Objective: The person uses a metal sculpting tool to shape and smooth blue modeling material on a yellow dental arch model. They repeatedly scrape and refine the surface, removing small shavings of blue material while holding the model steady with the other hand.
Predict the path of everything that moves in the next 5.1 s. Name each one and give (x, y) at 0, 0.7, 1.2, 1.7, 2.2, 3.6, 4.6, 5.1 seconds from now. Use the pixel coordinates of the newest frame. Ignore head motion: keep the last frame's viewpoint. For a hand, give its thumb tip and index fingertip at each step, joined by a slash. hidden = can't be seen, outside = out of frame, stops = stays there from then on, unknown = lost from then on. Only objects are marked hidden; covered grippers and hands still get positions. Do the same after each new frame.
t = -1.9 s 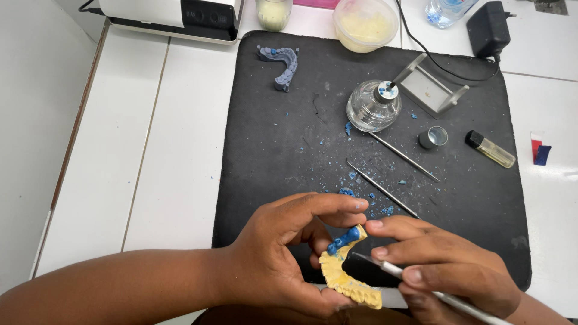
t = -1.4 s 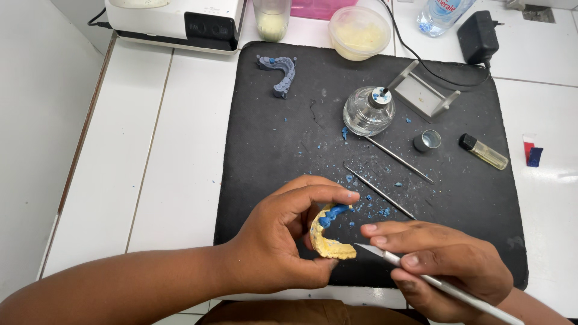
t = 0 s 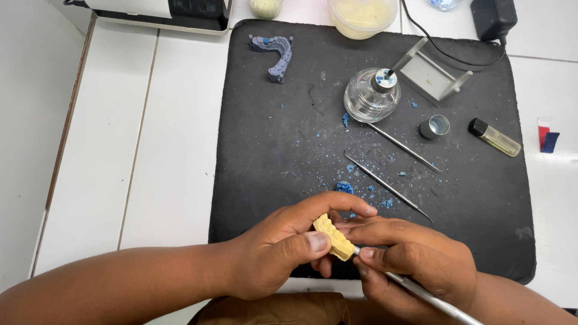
yellow dental arch model with blue wax: (334, 237) (335, 240) (328, 239) (326, 247) (329, 242) (326, 253) stops
metal craft knife sculpting tool: (415, 288) (411, 294) (415, 284) (422, 284) (403, 293) (393, 298) (402, 296) (421, 293)
left hand: (325, 236)/(366, 213) (327, 240)/(367, 217) (310, 237)/(366, 214) (325, 233)/(366, 223) (338, 242)/(364, 219) (333, 247)/(368, 231) (330, 247)/(371, 229) (329, 250)/(367, 224)
right hand: (360, 265)/(372, 256) (355, 263)/(366, 258) (362, 264)/(373, 255) (371, 273)/(378, 260) (354, 269)/(369, 266) (353, 268)/(368, 276) (360, 270)/(377, 277) (365, 267)/(382, 275)

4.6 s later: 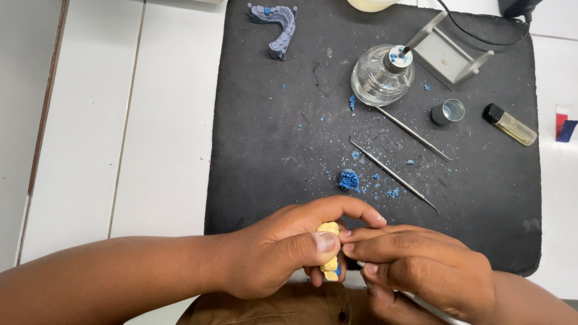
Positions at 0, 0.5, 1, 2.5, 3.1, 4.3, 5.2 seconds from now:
yellow dental arch model with blue wax: (330, 252) (331, 251) (332, 251) (325, 233) (341, 244) (344, 260) (370, 237)
metal craft knife sculpting tool: (411, 296) (431, 293) (420, 296) (461, 263) (477, 266) (456, 250) (470, 227)
left hand: (336, 243)/(379, 223) (336, 248)/(375, 218) (336, 259)/(371, 217) (308, 198)/(373, 190) (349, 300)/(368, 175) (336, 272)/(372, 242) (353, 283)/(376, 227)
right hand: (365, 266)/(384, 275) (371, 263)/(390, 272) (364, 278)/(384, 277) (400, 239)/(417, 234) (418, 233)/(431, 224) (391, 252)/(408, 231) (405, 228)/(429, 219)

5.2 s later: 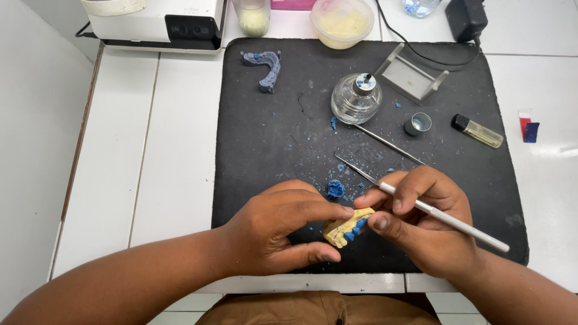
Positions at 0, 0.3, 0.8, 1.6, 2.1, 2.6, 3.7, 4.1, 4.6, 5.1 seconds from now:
yellow dental arch model with blue wax: (348, 227) (336, 215) (319, 211) (318, 215) (320, 219) (319, 221) (321, 220) (324, 219) (325, 220) (327, 223)
metal craft knife sculpting tool: (433, 212) (429, 209) (412, 271) (428, 265) (397, 277) (398, 277) (393, 276) stops
left hand: (334, 268)/(347, 214) (335, 256)/(344, 183) (333, 250)/(314, 184) (335, 243)/(310, 195) (332, 240)/(321, 209) (334, 241)/(320, 214) (333, 239)/(322, 203) (334, 248)/(327, 195) (334, 248)/(327, 197) (335, 258)/(337, 192)
right hand: (380, 219)/(399, 209) (397, 208)/(387, 194) (377, 251)/(388, 225) (367, 256)/(380, 237) (356, 262)/(372, 252) (354, 260)/(371, 252) (353, 261)/(369, 258) (356, 261)/(369, 258) (354, 262)/(373, 261) (357, 261)/(381, 262)

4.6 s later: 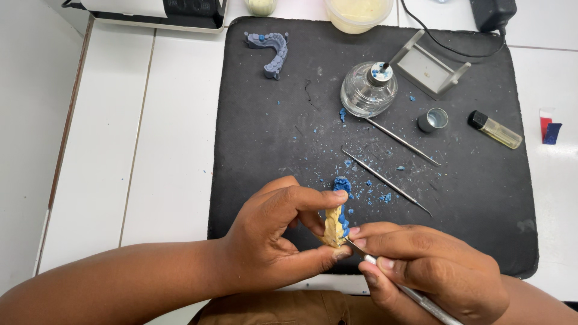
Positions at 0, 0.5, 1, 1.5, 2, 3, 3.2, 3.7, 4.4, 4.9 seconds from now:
yellow dental arch model with blue wax: (335, 226) (336, 228) (335, 232) (336, 243) (334, 244) (334, 244) (334, 244) (334, 245) (340, 251) (338, 248)
metal craft knife sculpting tool: (408, 290) (407, 292) (413, 290) (394, 293) (391, 293) (394, 293) (394, 294) (392, 294) (397, 293) (385, 293)
left hand: (342, 255)/(339, 202) (343, 267)/(348, 195) (338, 270)/(351, 202) (339, 275)/(360, 212) (338, 276)/(357, 210) (338, 275)/(357, 211) (339, 274)/(357, 210) (339, 279)/(357, 212) (338, 287)/(361, 222) (337, 288)/(359, 216)
right hand: (364, 272)/(386, 273) (368, 270)/(395, 274) (383, 272)/(391, 271) (372, 274)/(392, 282) (366, 271)/(401, 287) (365, 275)/(393, 290) (364, 275)/(390, 291) (368, 276)/(395, 289) (376, 285)/(411, 297) (362, 282)/(403, 298)

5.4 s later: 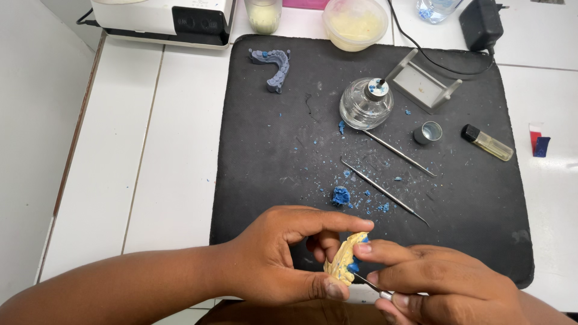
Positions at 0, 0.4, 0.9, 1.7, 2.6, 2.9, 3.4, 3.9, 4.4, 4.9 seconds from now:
yellow dental arch model with blue wax: (344, 259) (343, 258) (343, 258) (341, 245) (315, 242) (320, 237) (322, 237) (317, 238) (318, 240) (319, 244)
metal craft knife sculpting tool: (390, 299) (388, 298) (387, 298) (440, 285) (411, 294) (412, 295) (417, 282) (393, 294) (387, 292) (386, 291)
left hand: (342, 298)/(365, 229) (340, 296)/(363, 229) (340, 294)/(361, 228) (345, 292)/(344, 212) (343, 267)/(301, 231) (344, 264)/(303, 229) (345, 262)/(322, 222) (342, 252)/(319, 230) stops
right hand: (383, 296)/(413, 303) (371, 292)/(406, 303) (370, 289)/(410, 304) (416, 289)/(385, 259) (377, 281)/(389, 258) (370, 279)/(387, 262) (369, 260)/(378, 241) (357, 273)/(370, 268) (351, 264)/(364, 260) (355, 268)/(361, 265)

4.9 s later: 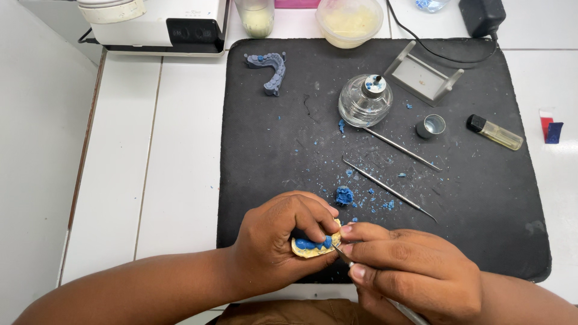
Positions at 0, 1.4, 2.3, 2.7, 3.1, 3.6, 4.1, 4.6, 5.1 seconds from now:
yellow dental arch model with blue wax: (316, 245) (316, 247) (317, 252) (316, 252) (316, 253) (321, 248) (317, 211) (297, 230) (329, 236)
metal craft knife sculpting tool: (381, 289) (377, 288) (375, 291) (373, 293) (376, 293) (437, 283) (471, 242) (427, 277) (417, 256)
left hand: (342, 253)/(317, 233) (341, 259)/(316, 238) (342, 261)/(317, 244) (344, 262)/(318, 244) (343, 263)/(318, 245) (344, 257)/(351, 228) (336, 238)/(328, 178) (302, 202)/(358, 205) (312, 201)/(366, 209)
right hand: (351, 267)/(355, 263) (353, 275)/(357, 269) (351, 274)/(355, 270) (350, 278)/(358, 276) (350, 282)/(351, 273) (375, 265)/(381, 258) (414, 224)/(420, 215) (368, 269)/(372, 235) (360, 236)/(376, 225)

